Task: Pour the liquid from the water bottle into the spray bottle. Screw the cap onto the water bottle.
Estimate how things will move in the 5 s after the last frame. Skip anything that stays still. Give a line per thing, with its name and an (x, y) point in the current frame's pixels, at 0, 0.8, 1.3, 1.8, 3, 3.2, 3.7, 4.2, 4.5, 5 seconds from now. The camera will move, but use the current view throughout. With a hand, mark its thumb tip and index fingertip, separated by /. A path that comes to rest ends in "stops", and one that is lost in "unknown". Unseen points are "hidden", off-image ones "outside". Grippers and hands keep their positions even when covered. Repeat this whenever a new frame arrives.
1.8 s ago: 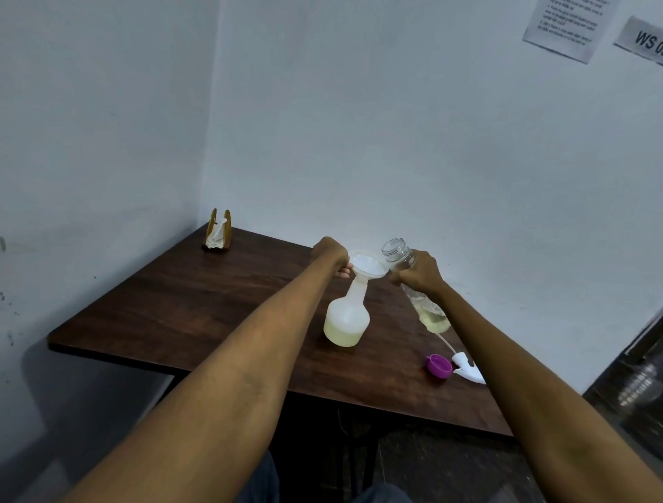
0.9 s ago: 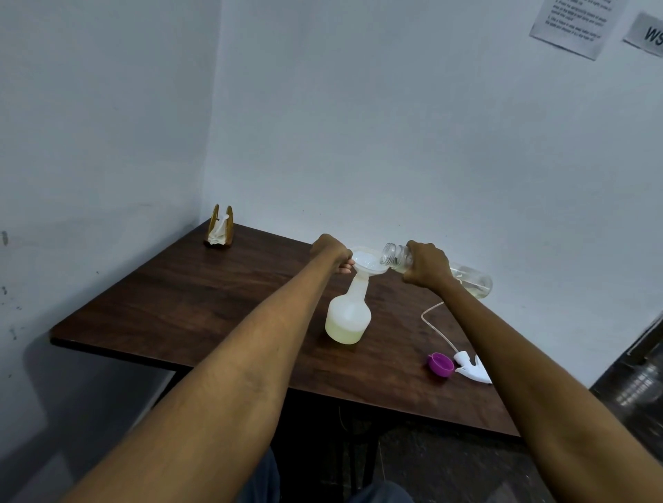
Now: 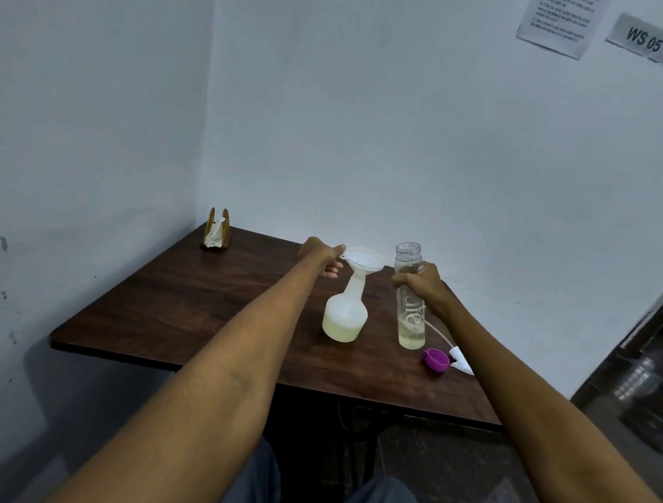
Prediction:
clear water bottle: (410, 298) (310, 298) (287, 286) (281, 284) stops
purple bottle cap: (436, 360) (436, 360) (436, 360) (436, 360) (426, 318) (451, 275) (325, 217) (289, 234) stops
left hand: (344, 246)/(336, 259) (284, 322)/(299, 319) (295, 301)/(284, 280) (289, 301)/(279, 282) (290, 306)/(278, 284) (290, 306)/(278, 285) (289, 304)/(278, 285) (287, 299)/(278, 278) (292, 295)/(277, 283) (291, 298)/(274, 287)
right hand: (394, 286)/(399, 277) (291, 283)/(296, 270) (273, 265)/(291, 256) (281, 278)/(306, 266) (418, 318)/(433, 308) (434, 275)/(460, 265) (314, 218)/(332, 210) (290, 239)/(284, 224) (304, 239)/(282, 228) (280, 240)/(282, 227)

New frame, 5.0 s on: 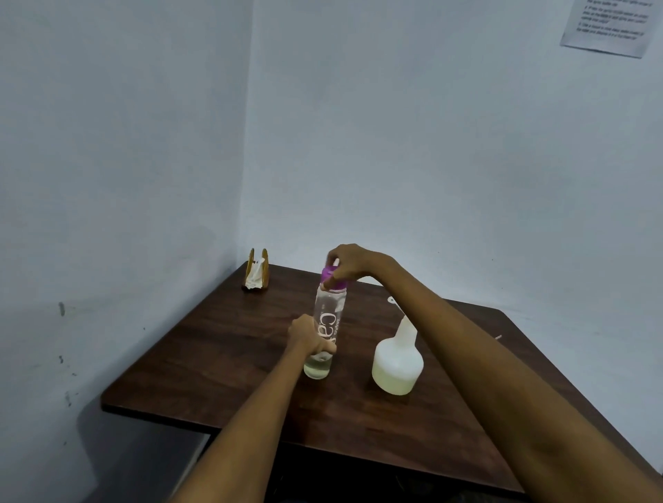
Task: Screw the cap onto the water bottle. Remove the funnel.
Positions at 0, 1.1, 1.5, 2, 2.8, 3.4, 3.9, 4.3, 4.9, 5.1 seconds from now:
clear water bottle: (326, 327) (327, 326) (326, 325) (326, 324) (322, 266) (319, 262) stops
purple bottle cap: (333, 277) (333, 281) (331, 279) (329, 279) (325, 230) (316, 226) (323, 227) stops
left hand: (337, 346)/(317, 333) (337, 347)/(318, 333) (336, 347)/(321, 335) (338, 350)/(319, 333) (279, 305)/(271, 300) (265, 309)/(266, 297) (264, 307)/(265, 297) (267, 303)/(260, 287) (336, 358)/(329, 340) (355, 359)/(347, 341)
right hand: (324, 285)/(325, 270) (319, 247)/(322, 254) (321, 289)/(326, 272) (322, 289)/(340, 288) (319, 236)/(330, 228) (321, 232)/(316, 233) (315, 236)/(324, 226) (326, 213)/(331, 215) (371, 298)/(382, 282) (393, 313)/(394, 300)

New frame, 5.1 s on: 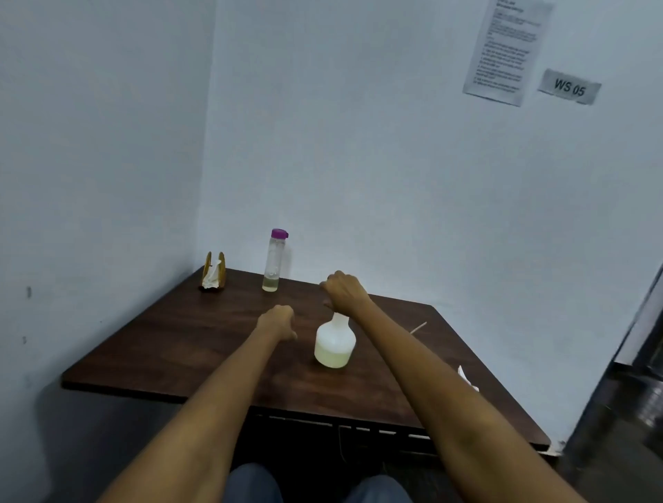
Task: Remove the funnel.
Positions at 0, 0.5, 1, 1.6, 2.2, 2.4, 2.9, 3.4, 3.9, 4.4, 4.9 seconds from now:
white plastic funnel: (346, 291) (342, 287) (348, 289) (350, 287) (350, 279) (351, 282) (352, 280) (360, 272) (338, 259) (319, 274) (309, 281)
left hand: (295, 334)/(290, 321) (327, 337)/(311, 319) (352, 340)/(334, 324) (350, 339)/(328, 320) (350, 338)/(328, 319) (350, 339)/(329, 320) (350, 338)/(328, 319) (351, 338)/(328, 320) (296, 319)/(290, 313) (265, 318)/(262, 306) (265, 311)/(266, 305)
right hand: (327, 295)/(328, 285) (345, 285)/(349, 280) (370, 289)/(370, 289) (375, 288)/(369, 287) (376, 287)/(370, 286) (375, 287)/(370, 286) (375, 286)/(371, 285) (382, 281)/(379, 278) (355, 268)/(355, 267) (328, 282)/(328, 283) (323, 292)/(318, 292)

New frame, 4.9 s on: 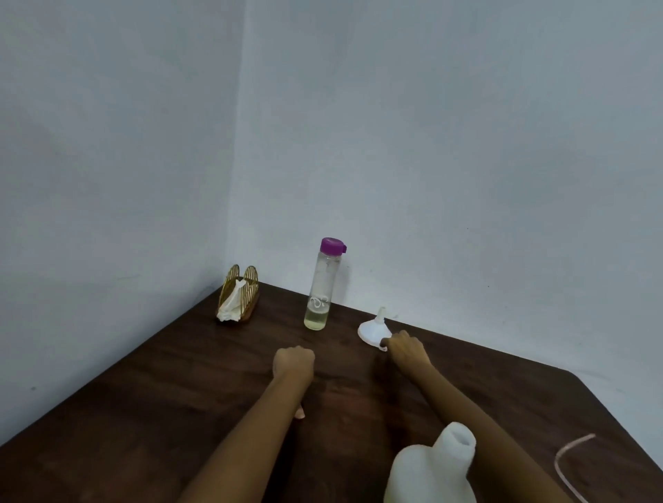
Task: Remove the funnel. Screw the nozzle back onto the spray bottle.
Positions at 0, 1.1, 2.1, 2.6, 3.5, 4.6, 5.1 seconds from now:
left hand: (298, 376)/(303, 361) outside/(430, 447) outside/(417, 432) outside/(417, 432) outside/(419, 434) outside/(421, 436) outside/(417, 431)
right hand: (396, 344)/(386, 340) outside outside outside outside outside (460, 408)/(451, 394)

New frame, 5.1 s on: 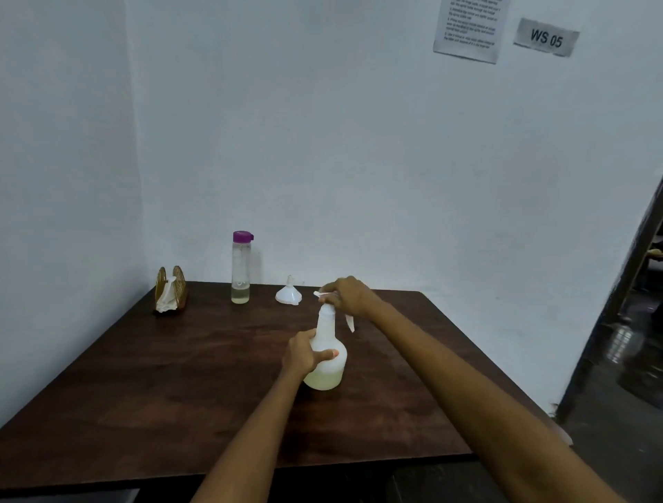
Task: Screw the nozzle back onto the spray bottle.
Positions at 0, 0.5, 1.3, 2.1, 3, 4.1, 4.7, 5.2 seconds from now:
white spray nozzle with tube: (336, 305) (333, 305) (336, 304) (328, 293) (329, 302) (330, 293) (336, 301) (331, 302)
right hand: (321, 296)/(321, 295) (323, 298)/(316, 290) (326, 287)/(315, 296) (348, 276)/(348, 287) (320, 300)/(332, 289) (329, 322)/(347, 328) (315, 296)/(325, 280) (322, 282)/(338, 303)

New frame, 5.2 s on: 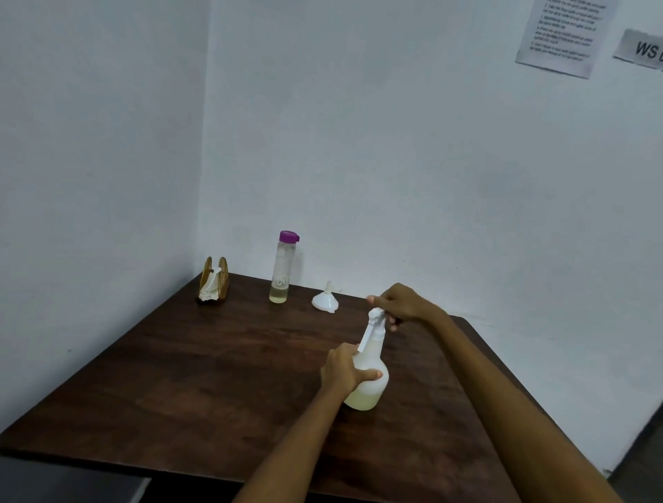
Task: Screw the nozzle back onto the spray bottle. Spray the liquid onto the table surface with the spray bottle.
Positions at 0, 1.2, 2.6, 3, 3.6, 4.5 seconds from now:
white spray nozzle with tube: (375, 319) (379, 312) (392, 322) (360, 348) (343, 366) (419, 384)
translucent white spray bottle: (367, 379) (366, 378) (377, 394) (409, 426) (409, 421) (490, 469)
left hand: (380, 369)/(354, 351) (380, 371)/(354, 347) (387, 405)/(359, 372) (448, 443)/(384, 405) (414, 428)/(381, 419) (496, 470)/(457, 455)
right hand: (368, 297)/(383, 322) (395, 317)/(390, 309) (374, 312)/(379, 324) (354, 366)/(344, 358) (317, 361)/(333, 389) (393, 375)/(399, 396)

